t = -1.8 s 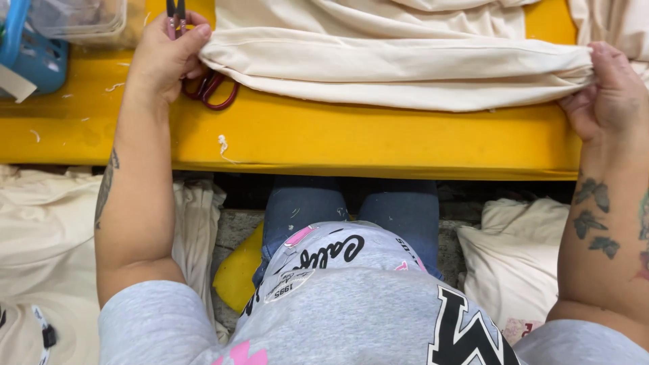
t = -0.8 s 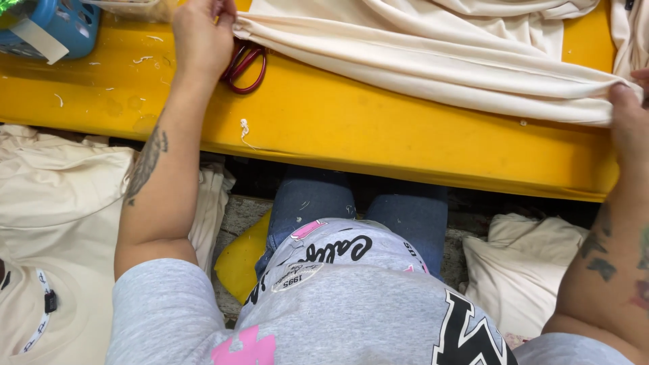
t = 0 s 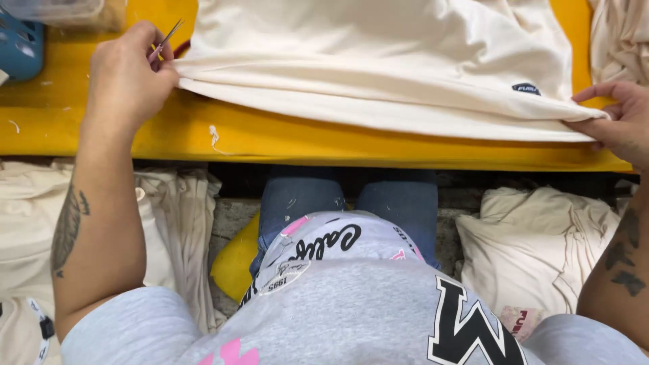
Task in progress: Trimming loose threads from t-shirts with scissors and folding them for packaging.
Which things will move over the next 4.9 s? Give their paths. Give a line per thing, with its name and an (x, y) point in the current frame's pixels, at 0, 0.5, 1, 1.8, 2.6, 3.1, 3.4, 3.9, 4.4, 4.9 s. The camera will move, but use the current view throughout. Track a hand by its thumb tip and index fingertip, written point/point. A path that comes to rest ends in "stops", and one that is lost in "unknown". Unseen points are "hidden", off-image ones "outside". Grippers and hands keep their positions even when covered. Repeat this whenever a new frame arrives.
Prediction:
cream FUBU print t-shirt: (385, 66) (389, 75) (388, 75) (378, 85) (371, 64) (368, 73) (367, 78) (364, 86) (356, 86) (353, 89)
pink thread snips: (164, 43) (229, 93) (164, 79) (175, 66) hidden hidden hidden (86, 82) outside outside
left hand: (164, 65)/(163, 55) (233, 95)/(238, 77) (191, 75)/(186, 69) (179, 64)/(188, 50) outside unknown
right hand: (565, 118)/(579, 99) (535, 135)/(558, 108) (554, 137)/(567, 112) (556, 185)/(548, 143) (562, 55)/(486, 31) unknown

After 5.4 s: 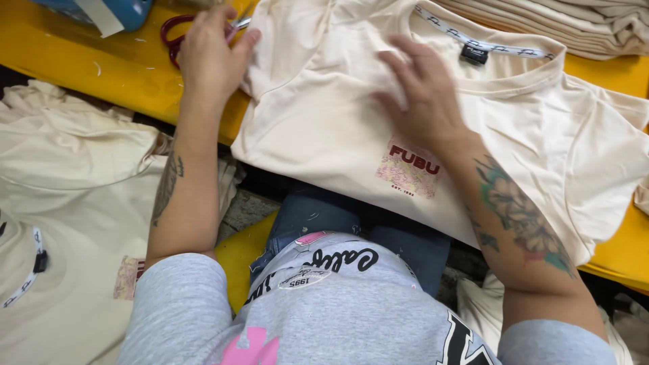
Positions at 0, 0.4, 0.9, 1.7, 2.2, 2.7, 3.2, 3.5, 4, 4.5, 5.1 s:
cream FUBU print t-shirt: (436, 137) (418, 130) (434, 135) (434, 135) (441, 136) (436, 134) (433, 139) stops
pink thread snips: (231, 30) (213, 34) (309, 62) (353, 137) (345, 129) (343, 128) (341, 128) (347, 140) (289, 218) (331, 156) (332, 141)
left hand: (254, 30)/(232, 15) (212, 37)/(210, 33) (313, 64)/(318, 67) (360, 141)/(363, 136) (360, 134)/(363, 131) (356, 131)/(360, 131) (355, 131)/(358, 130) (352, 155)/(365, 124) (304, 228)/(309, 221) (332, 162)/(337, 147) (340, 155)/(340, 127)
right hand: (373, 91)/(380, 54) (348, 67)/(367, 21) (438, 74)/(432, 68) (458, 89)/(460, 94) (374, 134)/(402, 93) (414, 164)/(415, 161) (408, 113)/(414, 109) (403, 209)/(405, 205) (364, 178)/(372, 179) (357, 236)/(365, 222) (593, 203)/(595, 206)

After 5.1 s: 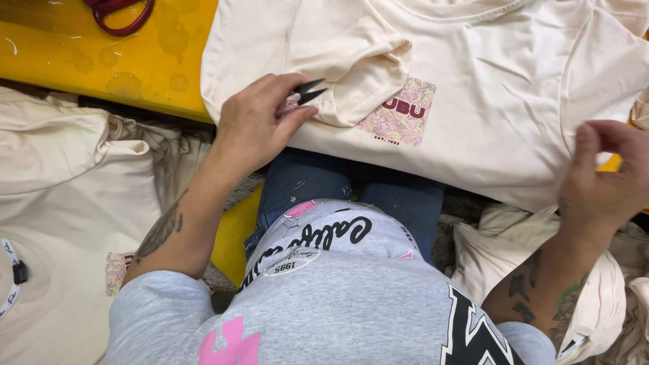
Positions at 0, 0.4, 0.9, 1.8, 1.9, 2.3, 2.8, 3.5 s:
cream FUBU print t-shirt: (416, 86) (414, 87) (399, 87) (392, 91) (390, 90) (391, 92) (385, 88) (389, 87)
pink thread snips: (301, 95) (285, 179) (320, 103) (421, 181) (414, 185) (420, 200) (422, 181) (404, 162)
left hand: (312, 110)/(307, 78) (305, 193)/(291, 196) (341, 99)/(339, 106) (417, 155)/(423, 165) (415, 158)/(421, 168) (426, 171)/(427, 183) (411, 155)/(426, 165) (402, 156)/(418, 151)
right hand: (590, 124)/(592, 127) (615, 136)/(620, 155) (504, 174)/(504, 155) (472, 183)/(476, 143) (470, 171)/(470, 169) (571, 139)/(588, 142) (553, 135)/(566, 121) (545, 140)/(566, 114)

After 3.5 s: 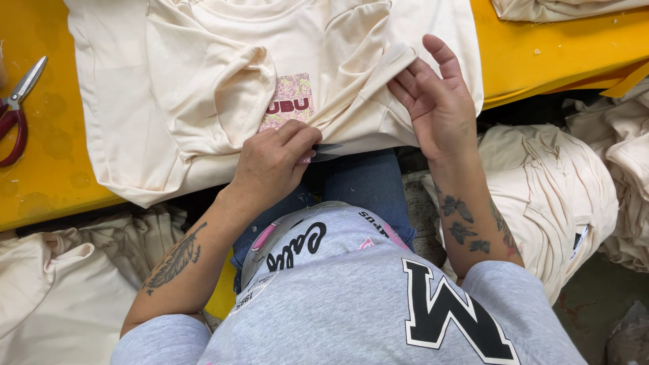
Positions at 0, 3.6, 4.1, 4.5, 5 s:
cream FUBU print t-shirt: (279, 91) outside stops
pink thread snips: (309, 154) outside (90, 117) (55, 99) (37, 72)
left hand: (306, 149)/(315, 139) outside (121, 108)/(97, 92) (87, 93)/(66, 91) (56, 69)/(51, 70)

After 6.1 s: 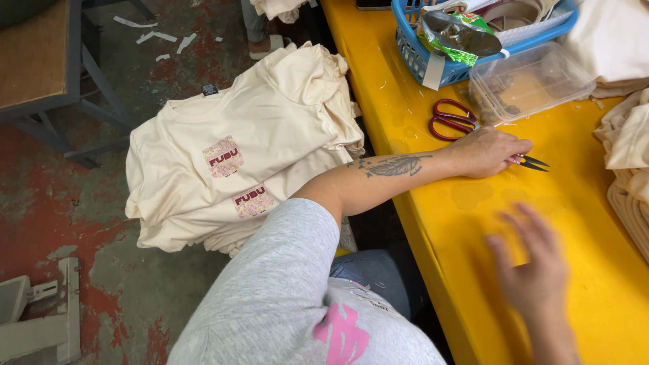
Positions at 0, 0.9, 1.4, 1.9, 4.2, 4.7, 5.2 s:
pink thread snips: (522, 160) (524, 162) (506, 159) (498, 124) stops
cream t-shirt with hang tags: hidden hidden hidden outside hidden (570, 357) outside
left hand: (512, 159)/(516, 156) (517, 160)/(517, 157) (507, 159)/(523, 155) (611, 251)/(619, 239) unknown
right hand: (493, 241)/(503, 218) (518, 239)/(531, 222) (404, 269)/(419, 223) (441, 264)/(460, 235) unknown

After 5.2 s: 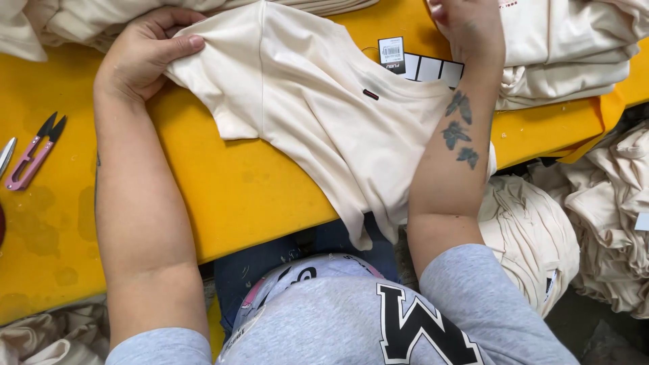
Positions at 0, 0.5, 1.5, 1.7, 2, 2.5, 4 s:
left hand: (204, 42)/(204, 20) (203, 33)/(201, 10) (207, 32)/(203, 8) (205, 30)/(203, 7) (202, 34)/(198, 20) stops
right hand: outside outside/(415, 17) (415, 6)/(402, 11) (404, 14)/(398, 12) (397, 69)/(398, 72) (374, 171)/(373, 172) (506, 35)/(510, 37)

